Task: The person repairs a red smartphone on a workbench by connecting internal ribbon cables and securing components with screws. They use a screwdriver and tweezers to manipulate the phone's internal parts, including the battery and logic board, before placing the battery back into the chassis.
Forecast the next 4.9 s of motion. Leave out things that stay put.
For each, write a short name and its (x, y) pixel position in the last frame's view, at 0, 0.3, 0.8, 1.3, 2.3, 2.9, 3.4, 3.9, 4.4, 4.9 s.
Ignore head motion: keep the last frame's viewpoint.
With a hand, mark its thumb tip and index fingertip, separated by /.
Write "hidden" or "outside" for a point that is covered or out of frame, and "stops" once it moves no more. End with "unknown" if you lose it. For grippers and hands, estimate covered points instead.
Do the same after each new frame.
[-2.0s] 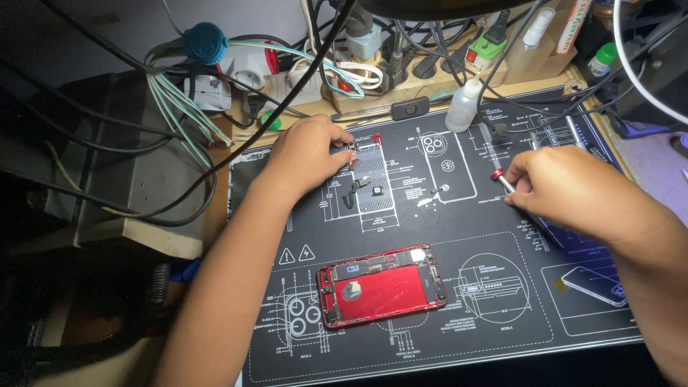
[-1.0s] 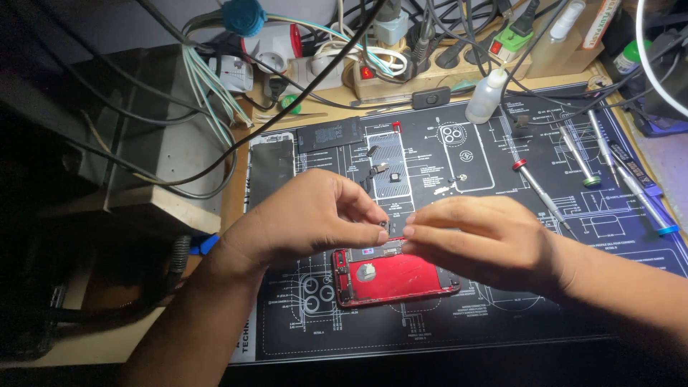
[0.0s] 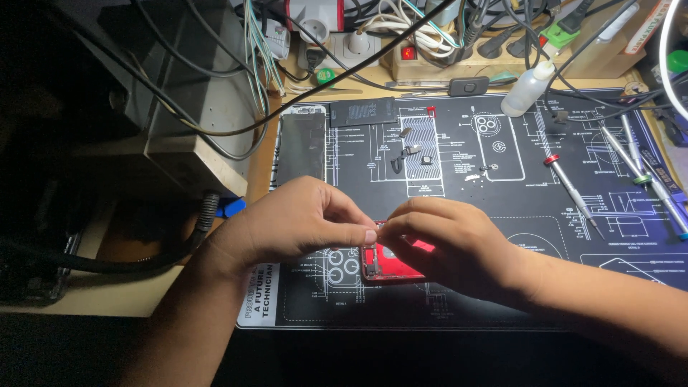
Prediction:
left hand: (376, 239)/(377, 241) (367, 232)/(370, 224) (366, 229)/(366, 227) (366, 232)/(365, 232) (370, 230)/(366, 226) (371, 231)/(370, 230) (370, 231)/(369, 230) (370, 230)/(370, 230) (373, 228)/(365, 229) (370, 225)/(361, 232)
right hand: (386, 243)/(384, 239) (380, 221)/(382, 221) (376, 230)/(379, 232) (410, 208)/(405, 208) (400, 298)/(377, 230) (393, 290)/(376, 238) (394, 287)/(377, 238) (392, 289)/(377, 234) (392, 283)/(376, 233) (394, 289)/(384, 225)

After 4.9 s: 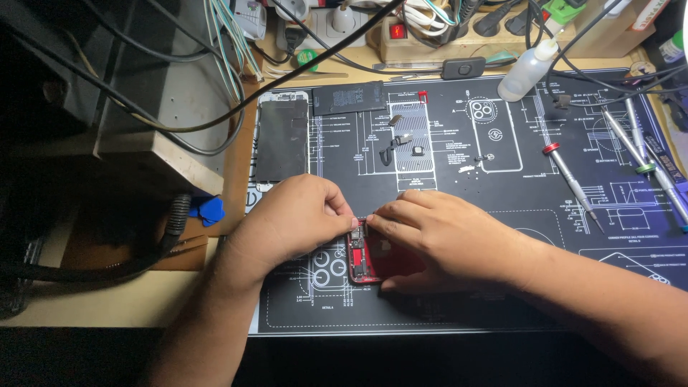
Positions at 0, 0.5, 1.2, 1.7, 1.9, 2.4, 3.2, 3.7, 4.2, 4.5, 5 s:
red smartphone chassis: (407, 252) (407, 252) (407, 252) (408, 251) (410, 251) (410, 250) (441, 270) stops
small camera module: (356, 227) (356, 228) (357, 229) (362, 230) (363, 230) (368, 225) (395, 232) (393, 232) (394, 231) (388, 236) (390, 237)
left hand: (355, 221)/(345, 228) (356, 222)/(349, 228) (357, 223)/(349, 231) (367, 227)/(346, 230) (364, 227)/(359, 222) (370, 218)/(368, 218) (394, 232)/(396, 223) (394, 235)/(396, 226) (394, 236)/(394, 227) (387, 240)/(388, 229) (387, 243)/(386, 231)
right hand: (381, 289)/(369, 222) (381, 288)/(361, 227) (381, 282)/(363, 229) (385, 290)/(392, 223) (387, 290)/(396, 227) (381, 280)/(395, 223) (401, 237)/(411, 246) (396, 234)/(417, 245) (392, 248)/(406, 251) (388, 251)/(402, 251) (393, 245)/(402, 255)

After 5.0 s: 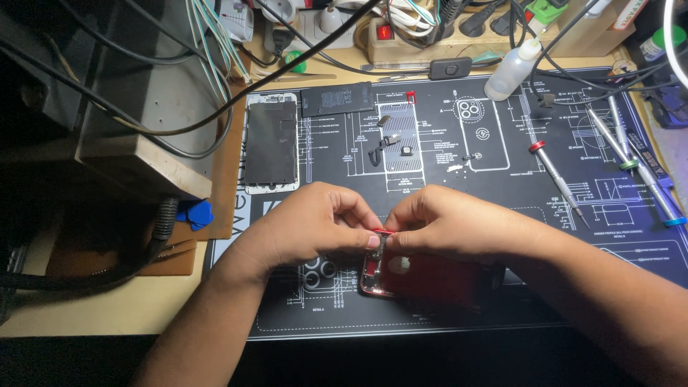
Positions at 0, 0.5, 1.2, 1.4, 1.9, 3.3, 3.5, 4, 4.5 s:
red smartphone chassis: (427, 271) (424, 268) (412, 263) (417, 261) (431, 260) stops
small camera module: (378, 239) (377, 239) (362, 239) (364, 241) (367, 242) (367, 242) hidden hidden hidden
small metal bracket: (383, 121) (383, 121) (383, 121) (383, 121) (383, 121) (365, 227) (371, 244) stops
left hand: (375, 245)/(375, 233) (374, 244)/(375, 231) (365, 238)/(363, 237) (364, 236)/(357, 239) (363, 117)/(379, 105) (360, 228)/(361, 231) (369, 243)/(368, 248) (367, 242)/(359, 242) (371, 242)/(361, 232)
right hand: (382, 247)/(390, 257) (386, 245)/(383, 248) (408, 304)/(381, 232) (414, 301)/(383, 233) (419, 304)/(393, 241) (416, 303)/(387, 237) (416, 303)/(384, 236) stops

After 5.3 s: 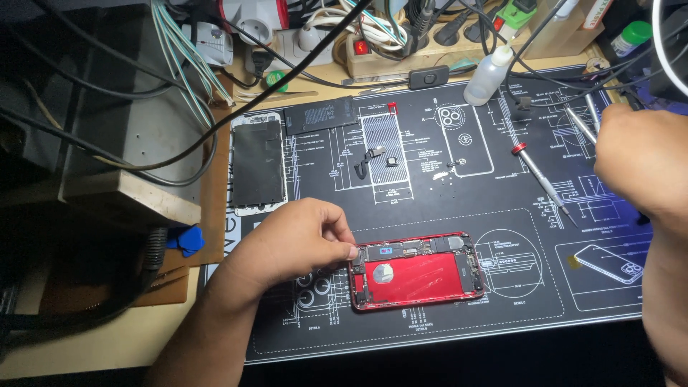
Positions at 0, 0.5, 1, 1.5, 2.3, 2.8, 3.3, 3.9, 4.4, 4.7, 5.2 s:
red smartphone chassis: (416, 271) (416, 271) (416, 271) (416, 271) (416, 271) (416, 271) (416, 271) (412, 270) (395, 275) (382, 266) (374, 277)
green-capped screwdriver: (588, 132) (586, 122) (588, 132) (468, 132) (422, 138) (421, 119) (382, 114) (392, 136) (428, 207) (426, 211) (420, 228)
left hand: (354, 254)/(348, 254) (352, 254)/(348, 248) (352, 252)/(345, 253) (354, 253)/(345, 252) (345, 247)/(346, 252) (334, 213)/(337, 216) (329, 213)/(334, 214) (368, 327)/(350, 239) (341, 290)/(359, 232) (325, 261)/(344, 203) (331, 246)/(361, 206)
right hand: (633, 157)/(629, 149) (598, 133)/(616, 150) (609, 142)/(624, 154) (473, 141)/(478, 141) (422, 139)/(404, 131) (414, 135)/(411, 121) (377, 124)/(379, 125) (392, 149)/(398, 145) (423, 221)/(447, 225) (413, 221)/(430, 236) (412, 241)/(420, 256)

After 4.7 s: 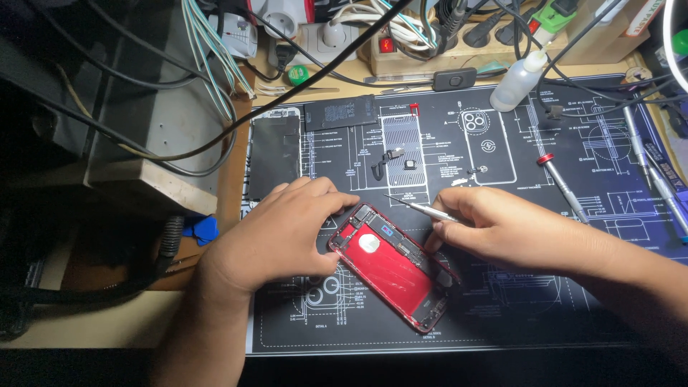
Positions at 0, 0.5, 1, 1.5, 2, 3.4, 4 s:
red smartphone chassis: (393, 268) (385, 279) stops
green-capped screwdriver: (443, 216) (437, 234) (437, 220) (443, 221) (458, 186) (434, 246) (405, 220)
left hand: (336, 258)/(359, 202) (344, 244)/(376, 206) (369, 207)/(372, 208) (374, 209)/(375, 213) stops
right hand: (428, 225)/(445, 241) (426, 245)/(433, 260) (432, 231)/(434, 235) (432, 235)/(441, 241) (455, 195)/(460, 208) (441, 247)/(441, 239) (399, 227)/(397, 214)

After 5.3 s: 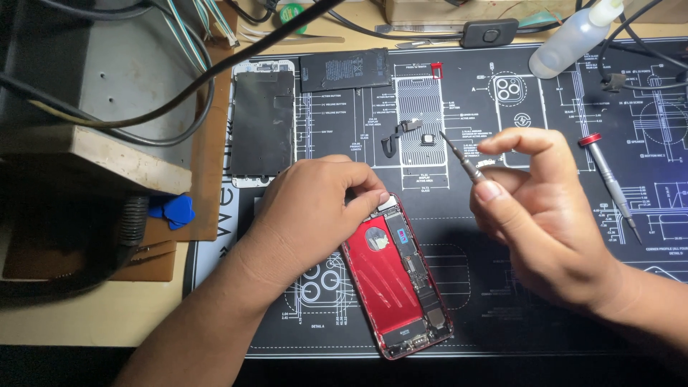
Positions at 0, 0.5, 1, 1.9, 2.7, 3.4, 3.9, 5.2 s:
green-capped screwdriver: (479, 181) (507, 154) (459, 175) stops
left hand: (379, 194)/(378, 202) (371, 217)/(369, 217) (369, 207)/(378, 216) (383, 206)/(381, 213) (384, 208)/(387, 211) (385, 201)/(381, 209) (379, 197)/(373, 212) (376, 196)/(370, 214)
right hand: (487, 188)/(490, 156) (511, 149)/(479, 140) (464, 171)/(439, 177) (463, 174)/(438, 179) (466, 172)/(441, 178) (466, 173)/(439, 181) stops

